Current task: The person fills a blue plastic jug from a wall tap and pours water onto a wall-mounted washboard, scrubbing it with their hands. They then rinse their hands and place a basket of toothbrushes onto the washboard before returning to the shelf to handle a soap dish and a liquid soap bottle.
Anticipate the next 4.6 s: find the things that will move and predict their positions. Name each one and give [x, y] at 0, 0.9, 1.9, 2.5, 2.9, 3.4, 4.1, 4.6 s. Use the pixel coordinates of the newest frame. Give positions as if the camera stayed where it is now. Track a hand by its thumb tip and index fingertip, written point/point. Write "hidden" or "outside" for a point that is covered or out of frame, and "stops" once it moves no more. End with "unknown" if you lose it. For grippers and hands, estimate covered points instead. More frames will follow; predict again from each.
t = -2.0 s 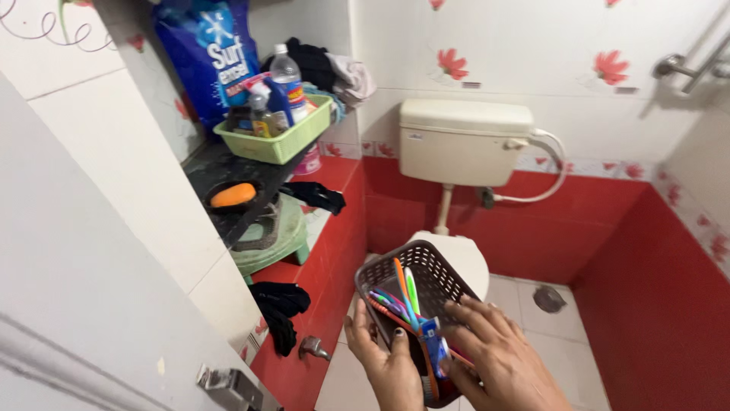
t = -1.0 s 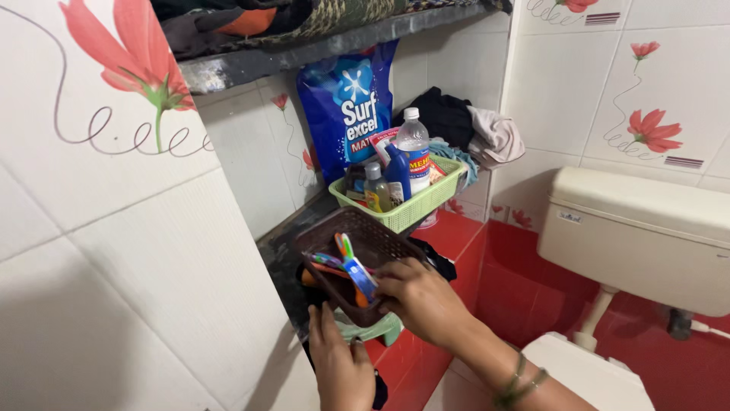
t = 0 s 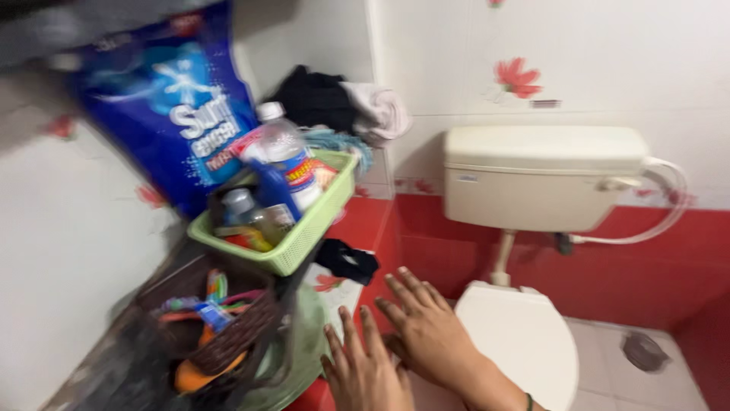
left hand: [401, 364]/[360, 303] outside unknown
right hand: [387, 339]/[379, 295] outside unknown

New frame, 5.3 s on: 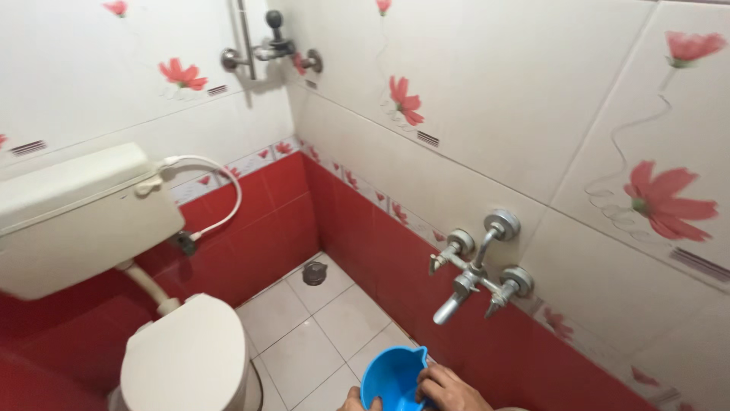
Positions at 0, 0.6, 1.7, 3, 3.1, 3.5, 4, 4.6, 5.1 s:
blue plastic jug: [396, 379] [396, 381] outside outside outside outside outside outside outside
left hand: [376, 396]/[366, 388] [389, 407]/[366, 389] outside outside outside outside outside outside outside
right hand: [423, 398]/[420, 394] [458, 377]/[441, 343] outside outside outside outside outside outside outside

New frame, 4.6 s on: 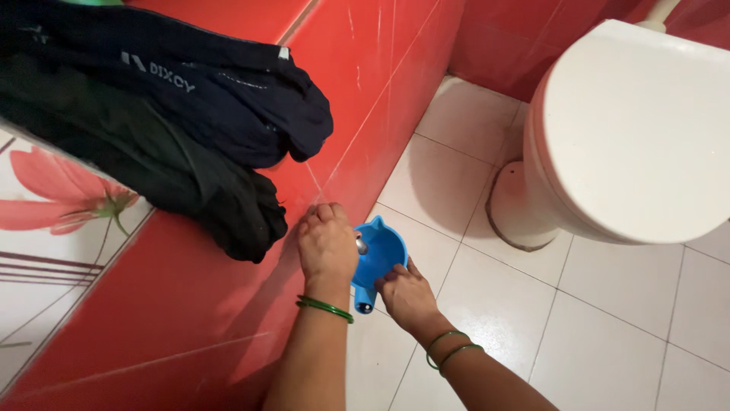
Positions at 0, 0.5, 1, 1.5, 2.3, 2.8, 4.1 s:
blue plastic jug: [378, 256] [380, 250] [381, 254] [378, 249] [377, 244] [377, 243] [363, 233]
left hand: [355, 228]/[328, 209] [357, 251]/[355, 243] [355, 247]/[355, 249] [348, 263]/[346, 251] [369, 269]/[343, 249] [367, 272]/[343, 251] [363, 272]/[335, 245]
right hand: [390, 291]/[384, 292] [393, 289]/[389, 291] [396, 285]/[392, 288] [395, 280]/[392, 283] [395, 276]/[393, 277] [392, 275]/[393, 277] [381, 264]/[376, 263]

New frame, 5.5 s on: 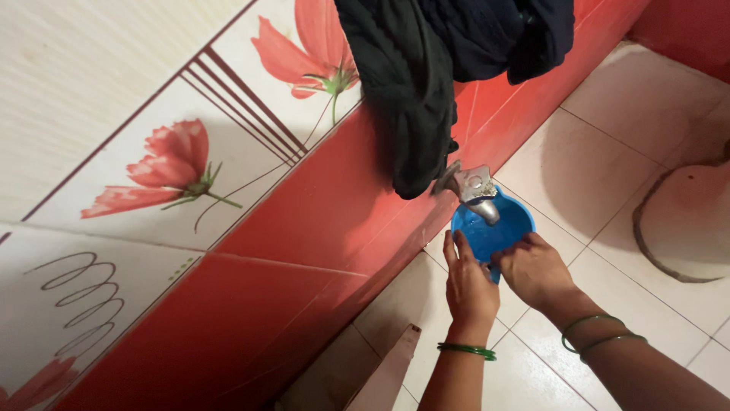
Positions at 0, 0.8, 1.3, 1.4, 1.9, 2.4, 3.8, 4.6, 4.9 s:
blue plastic jug: [494, 228] [487, 230] [485, 230] [486, 230] [496, 225] [501, 225] [545, 240] hidden hidden
small chrome tap knob: [474, 183] [474, 183] [474, 183] [474, 183] [474, 183] [459, 178] [521, 148] [521, 148] hidden
left hand: [485, 267]/[455, 233] [480, 266]/[452, 231] [479, 267]/[450, 233] [478, 266]/[450, 233] [469, 201]/[439, 198] [471, 196]/[463, 183] [570, 257]/[554, 216] unknown
right hand: [510, 269]/[505, 268] [507, 265]/[504, 266] [504, 267]/[501, 268] [505, 266]/[502, 267] [509, 268]/[511, 271] [510, 270]/[514, 273] [564, 290]/[562, 292] unknown

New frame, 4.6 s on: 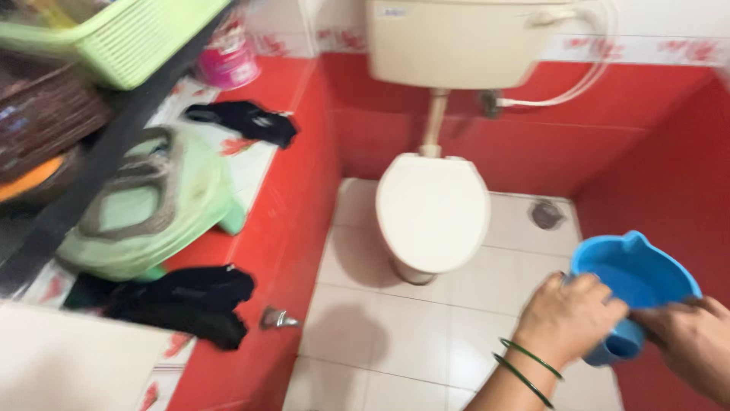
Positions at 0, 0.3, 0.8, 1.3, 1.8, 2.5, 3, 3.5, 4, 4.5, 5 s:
blue plastic jug: [633, 285] outside hidden hidden hidden hidden hidden hidden hidden hidden hidden
left hand: [608, 317]/[611, 317] outside unknown
right hand: [644, 333]/[624, 315] outside unknown

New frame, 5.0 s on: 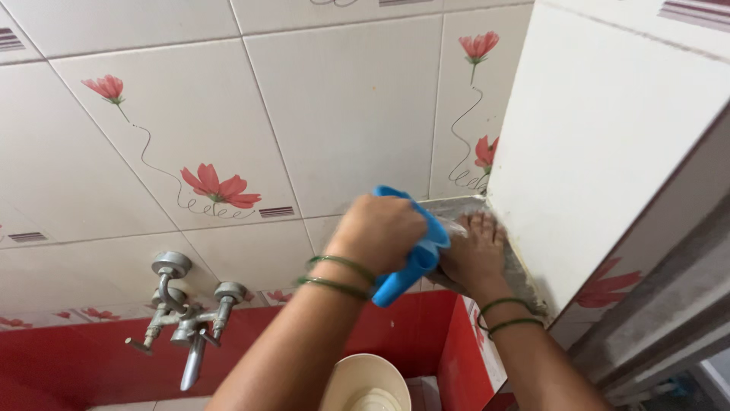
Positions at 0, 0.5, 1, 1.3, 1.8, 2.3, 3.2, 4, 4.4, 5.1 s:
blue plastic jug: [413, 237] [270, 310] [324, 285] [404, 251] [315, 287] [341, 273] [345, 298] [346, 333] [335, 346] [349, 321]
left hand: [393, 249]/[397, 247] [250, 347]/[265, 331] [306, 324]/[315, 317] [379, 269]/[384, 266] [301, 317]/[308, 305] [333, 311]/[336, 301] [335, 338]/[343, 325] [350, 367]/[349, 350] [342, 379]/[338, 366] [346, 364]/[351, 344]
right hand: [432, 255]/[468, 214] [344, 224]/[362, 210] [366, 219]/[372, 221] [438, 255]/[459, 221] [376, 244]/[377, 212] [372, 248]/[370, 214] [424, 242]/[463, 220] [407, 204]/[452, 185] [330, 244]/[351, 231] [375, 257]/[366, 239]

